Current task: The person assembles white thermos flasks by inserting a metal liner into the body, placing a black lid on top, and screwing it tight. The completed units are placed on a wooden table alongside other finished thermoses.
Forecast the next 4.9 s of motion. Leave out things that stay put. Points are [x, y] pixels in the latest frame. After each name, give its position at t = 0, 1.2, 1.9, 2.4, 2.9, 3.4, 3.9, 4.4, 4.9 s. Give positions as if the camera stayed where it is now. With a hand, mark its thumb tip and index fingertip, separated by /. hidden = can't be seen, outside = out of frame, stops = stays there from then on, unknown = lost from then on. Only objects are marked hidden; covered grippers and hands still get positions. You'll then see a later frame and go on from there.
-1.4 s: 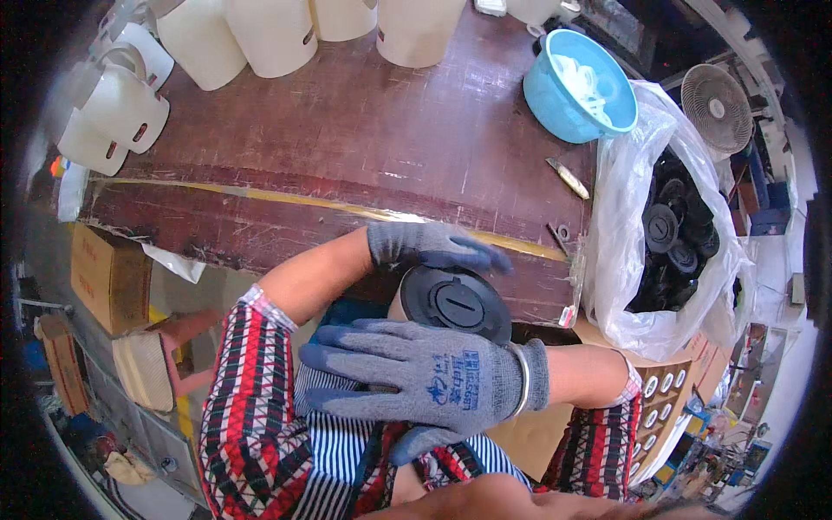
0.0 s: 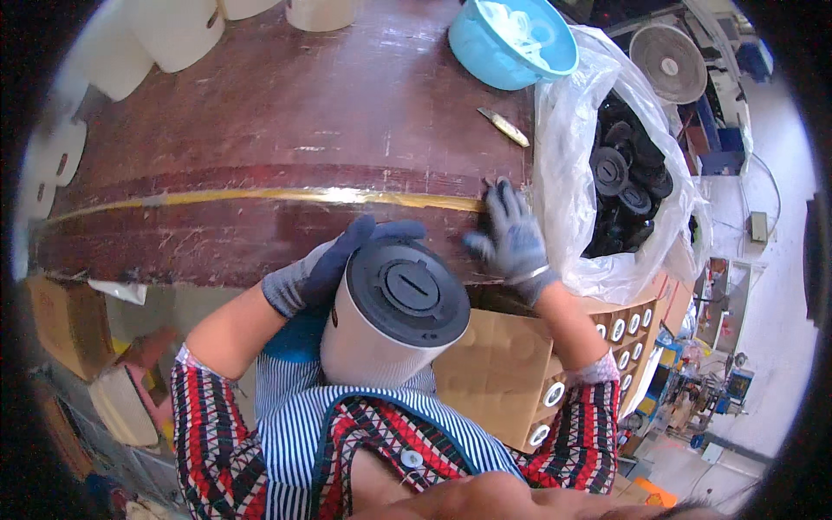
white thermos jug: [377, 328] [350, 378] [389, 344] [357, 340] [359, 340] [369, 338] [375, 340] [80, 211] [59, 151]
round black lid: [408, 291] [421, 355] [426, 334] [429, 321] [432, 331] [452, 328] hidden hidden hidden
small metal key tool: [495, 188] [420, 359] [434, 348] [442, 340] [447, 350] [459, 320] hidden hidden hidden
left hand: [379, 221]/[418, 228] [370, 288]/[403, 278] [340, 397]/[343, 361] [279, 303]/[277, 272] [279, 317]/[276, 291] [294, 342]/[293, 306] [315, 362]/[321, 333] [97, 154]/[104, 147] [137, 86]/[153, 39]
right hand: [467, 234]/[492, 186] [436, 373]/[416, 349] [479, 309]/[477, 302] [450, 350]/[448, 342] [455, 359]/[456, 342] [455, 326]/[462, 318] [447, 315]/[446, 316] [486, 149]/[486, 138] [481, 170]/[494, 142]

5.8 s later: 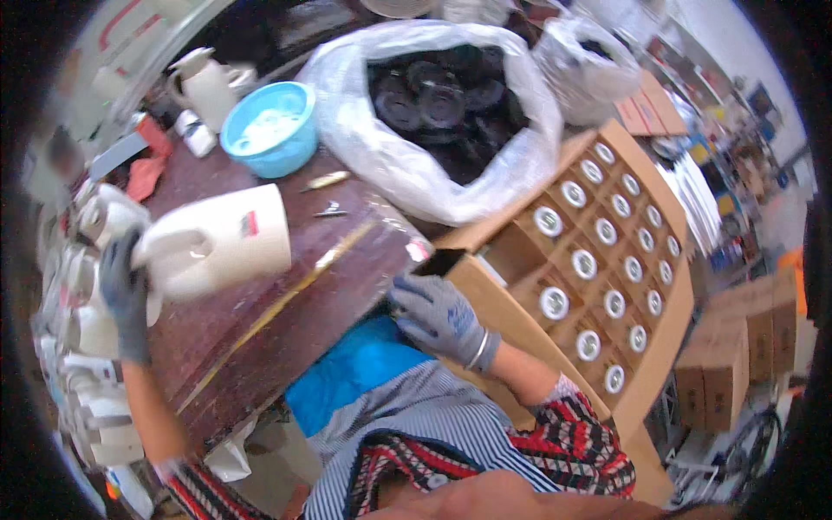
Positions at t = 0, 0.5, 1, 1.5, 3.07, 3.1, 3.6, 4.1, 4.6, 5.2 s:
white thermos jug: [214, 243] [341, 385] [394, 402] [394, 402] [340, 426] [341, 427] [352, 425] [359, 432] [367, 398] [323, 380]
shiny metal liner: [547, 222] [541, 227] [585, 196] [384, 301] hidden hidden hidden hidden [359, 405] [303, 370]
left hand: [136, 262]/[131, 233] [277, 392]/[263, 381] [508, 295]/[455, 177] [409, 340]/[304, 277] [282, 428]/[267, 409] [282, 429]/[267, 409] [288, 428]/[272, 409] [295, 432]/[281, 416] [327, 390]/[328, 374] [324, 400]/[300, 389]
right hand: [403, 326]/[394, 293] [540, 245]/[538, 205] [605, 188]/[590, 112] [527, 319]/[438, 291] [398, 388]/[382, 344] [397, 390]/[379, 346] [416, 395]/[397, 366] [423, 405]/[408, 382] [449, 461]/[378, 394] [341, 238]/[333, 224]

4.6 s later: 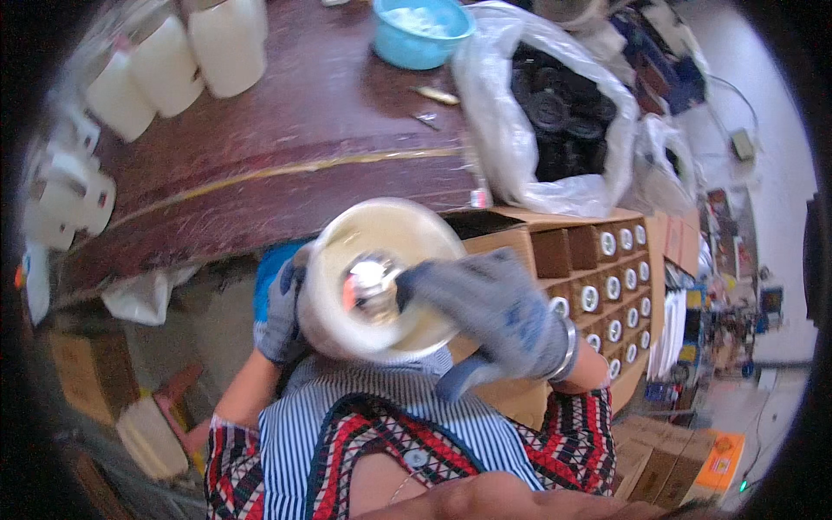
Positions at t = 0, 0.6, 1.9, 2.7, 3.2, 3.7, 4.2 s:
white thermos jug: [380, 286] [342, 245] [299, 259] [299, 265] [308, 271] [301, 263] [301, 258]
shiny metal liner: [373, 286] [335, 220] [298, 221] hidden hidden hidden hidden
round black lid: hidden hidden [327, 92] [334, 207] [332, 212] [323, 211] [324, 210]
left hand: [314, 267]/[321, 253] [321, 268]/[303, 243] [346, 154]/[341, 65] [311, 247]/[312, 182] [325, 258]/[312, 209] [313, 255]/[313, 206] [303, 238]/[313, 190]
right hand: [441, 388]/[418, 279] [438, 137]/[433, 123] [325, 131]/[307, 102] [384, 224]/[368, 187] [392, 211]/[355, 187] [370, 250]/[346, 203] [380, 239]/[342, 212]

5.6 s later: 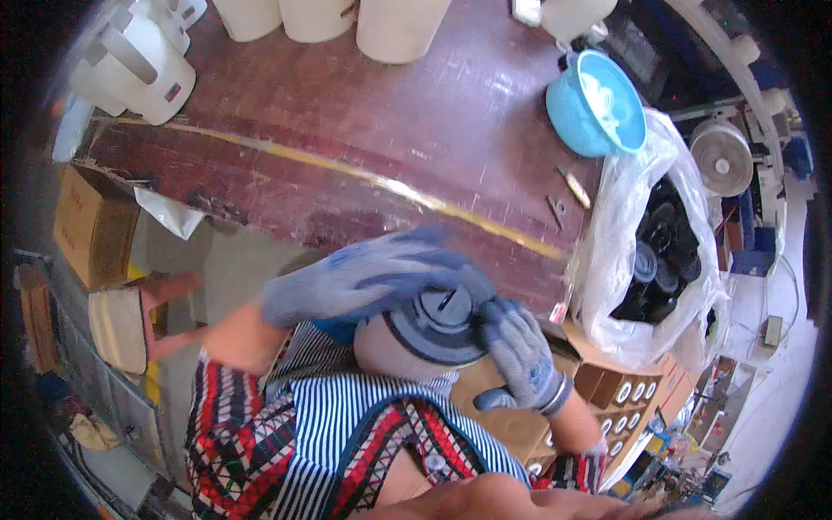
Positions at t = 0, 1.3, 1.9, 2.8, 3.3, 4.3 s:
small metal key tool: [556, 209] [556, 209] [556, 209] [556, 209] [543, 252] [488, 380]
white thermos jug: [397, 344] [400, 316] [428, 315] [413, 339] [425, 337] [403, 386]
round black lid: [442, 309] [457, 300] [458, 303] [454, 315] [445, 311] [468, 385]
left hand: [421, 259]/[456, 234] [454, 236]/[481, 222] [474, 263]/[492, 270] [422, 310]/[458, 274] [445, 236]/[476, 257] [435, 320]/[465, 307]
right hand: [475, 405]/[473, 336] [456, 462]/[386, 401] [399, 422]/[352, 370] [463, 420]/[425, 383] [520, 218]/[539, 182] [501, 396]/[494, 374]

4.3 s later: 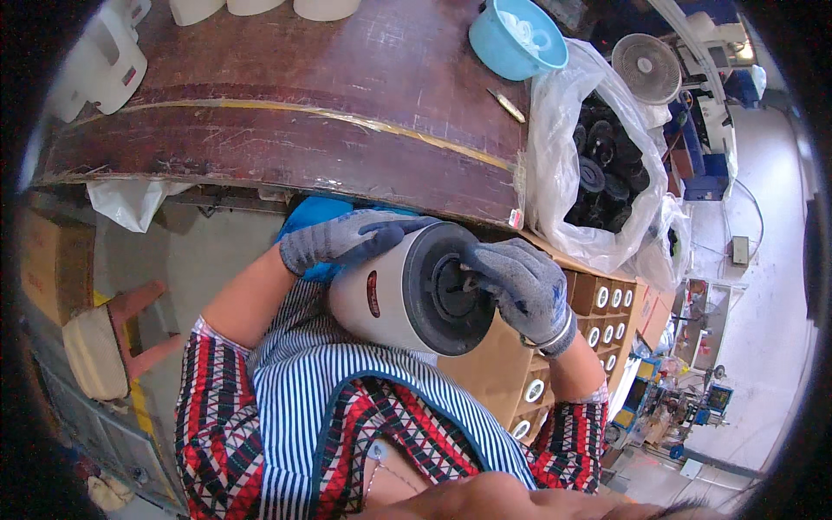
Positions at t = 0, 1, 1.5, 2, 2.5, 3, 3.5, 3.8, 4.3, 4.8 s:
small metal key tool: [468, 276] [489, 314] [469, 333] [486, 318] hidden hidden hidden hidden hidden hidden
white thermos jug: [387, 294] [397, 306] [389, 320] [400, 309] [437, 306] [516, 163] [257, 55] [150, 65] [130, 50] [131, 35]
round black lid: [450, 287] [473, 314] [460, 324] [478, 312] [561, 321] hidden hidden hidden hidden hidden
left hand: [403, 233]/[428, 222] [360, 317]/[364, 280] [346, 299]/[355, 267] [340, 288]/[343, 252] [346, 249]/[360, 199] [419, 191]/[429, 132] [219, 2]/outside [191, 40]/[189, 44] [162, 31]/[159, 31] [306, 246]/[300, 220]
right hand: [485, 287]/[473, 256] [496, 307]/[498, 294] [476, 371]/[463, 359] [488, 333]/[479, 317] [506, 240]/[514, 228] [507, 216]/[512, 203] [486, 182]/[490, 172] [465, 178]/[468, 170] [463, 169]/[468, 158] [462, 154]/[480, 134]

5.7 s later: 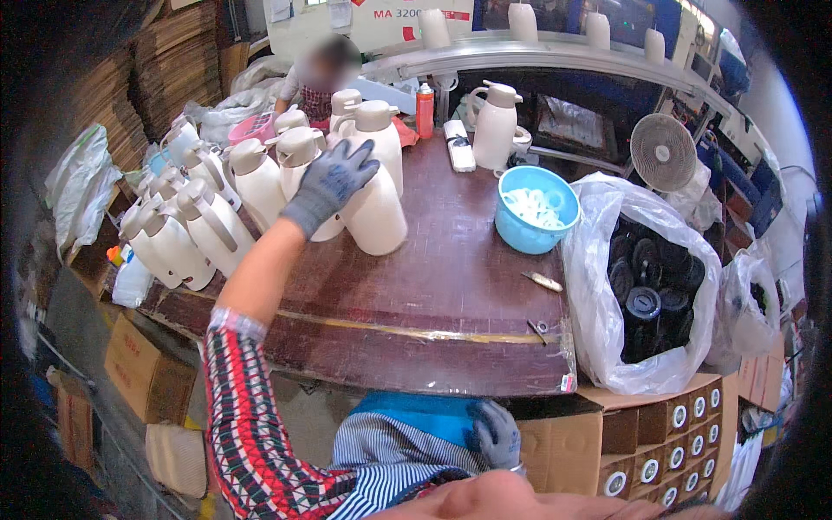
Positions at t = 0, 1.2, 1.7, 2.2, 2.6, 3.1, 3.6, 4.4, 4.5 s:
white thermos jug: [369, 205] [459, 446] [452, 421] [435, 416] stops
shiny metal liner: [615, 484] [615, 484] [615, 484] [614, 478] [606, 472] [671, 441] [523, 377] [472, 333] [472, 335]
left hand: [360, 172]/[369, 163] [398, 413]/[405, 411] [406, 401]/[408, 383] [394, 396]/[400, 381] [406, 388]/[405, 351] [543, 453]/[570, 439] [449, 340]/[518, 332] [469, 326]/[467, 263] [454, 326]/[454, 274]
right hand: [473, 428]/[481, 405] [547, 510]/[557, 488] [489, 469]/[515, 426] [606, 483]/[626, 457] [593, 483]/[604, 455] [686, 463]/[701, 420] [534, 469]/[595, 416] [505, 308]/[500, 249] [501, 314]/[498, 259]

